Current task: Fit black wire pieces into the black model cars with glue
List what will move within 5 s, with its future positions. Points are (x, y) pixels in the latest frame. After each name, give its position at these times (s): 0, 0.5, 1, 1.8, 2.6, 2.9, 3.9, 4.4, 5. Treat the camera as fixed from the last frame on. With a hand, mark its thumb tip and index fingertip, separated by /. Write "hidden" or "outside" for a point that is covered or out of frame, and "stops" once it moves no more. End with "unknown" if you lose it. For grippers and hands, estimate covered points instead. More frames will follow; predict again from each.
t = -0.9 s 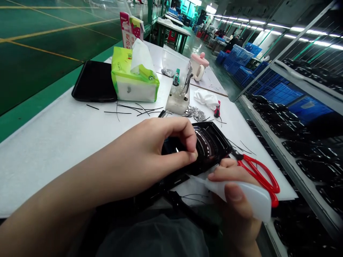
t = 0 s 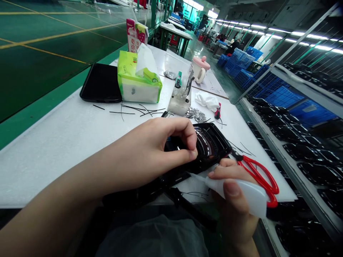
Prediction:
white plastic glue bottle: (240, 193) (243, 195) (286, 155) (251, 137) stops
black tweezers: (227, 163) (227, 163) (227, 163) (222, 148) (295, 189) (292, 187) (252, 195) (245, 198) (248, 193)
short black wire piece: hidden hidden hidden hidden (213, 166) (218, 169) (192, 175) hidden hidden
left hand: (195, 152)/(191, 156) (195, 153)/(191, 156) (199, 149)/(188, 152) (203, 160)/(202, 175) (198, 162)/(209, 165) (198, 163)/(208, 168) (129, 118)/(121, 111) (127, 123)/(114, 116) (126, 126)/(118, 116)
right hand: (221, 181)/(207, 183) (225, 185)/(212, 184) (265, 147)/(252, 133) (229, 160)/(225, 155) (274, 188)/(308, 185) (260, 185)/(285, 180) (219, 193)/(243, 187) (214, 192)/(228, 182) (214, 188)/(230, 182)

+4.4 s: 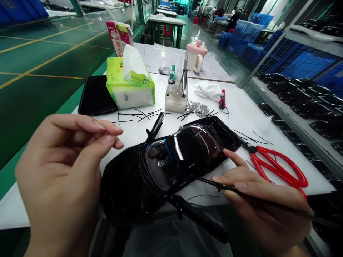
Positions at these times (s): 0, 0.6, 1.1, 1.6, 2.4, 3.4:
black tweezers: (260, 201) (264, 196) (267, 193) (262, 181) (259, 173) hidden
left hand: (117, 137)/(99, 134) (118, 140)/(103, 132) (118, 137)/(106, 134) (122, 139)/(111, 133) (124, 140)/(116, 135) (121, 138)/(119, 140)
right hand: (224, 195)/(235, 189) (222, 191)/(238, 188) (224, 188)/(241, 187) (218, 184)/(225, 182) (214, 179)/(216, 181) unknown

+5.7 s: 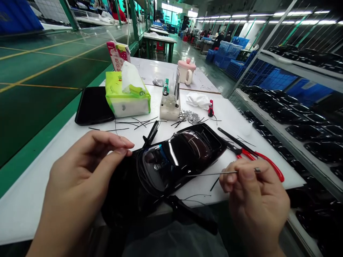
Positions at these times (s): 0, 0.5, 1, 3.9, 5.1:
black model car: (166, 166) (166, 166) (166, 166) (166, 166) (172, 158)
black tweezers: (236, 141) (236, 141) (236, 141) (236, 141) (276, 70)
left hand: (124, 148)/(121, 149) (124, 147)/(122, 148) (126, 156)/(114, 135) (126, 191)/(117, 153) (135, 196)/(133, 138)
right hand: (243, 167)/(241, 182) (239, 171)/(238, 183) (246, 176)/(244, 189) (238, 114)/(232, 115) (247, 104)/(247, 103)

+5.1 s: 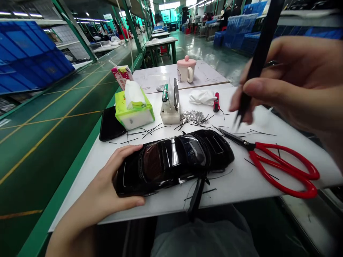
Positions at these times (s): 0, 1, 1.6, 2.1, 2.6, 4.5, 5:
black model car: (174, 163) (173, 163) (173, 163) (166, 163) stops
black tweezers: (258, 61) (226, 162) (210, 148) (190, 144) (193, 139) (245, 132) (245, 132)
short black wire piece: hidden hidden hidden hidden (184, 173) (160, 170) hidden
left hand: (144, 198)/(139, 149) (146, 199)/(141, 150) (146, 198)/(142, 151) (136, 192)/(137, 141) unknown
right hand: (233, 103)/(235, 101) (199, 179)/(199, 181) (194, 168)/(192, 168) (180, 161)/(186, 161) (184, 154)/(190, 154) (200, 116)/(204, 116) (204, 124)/(209, 124)

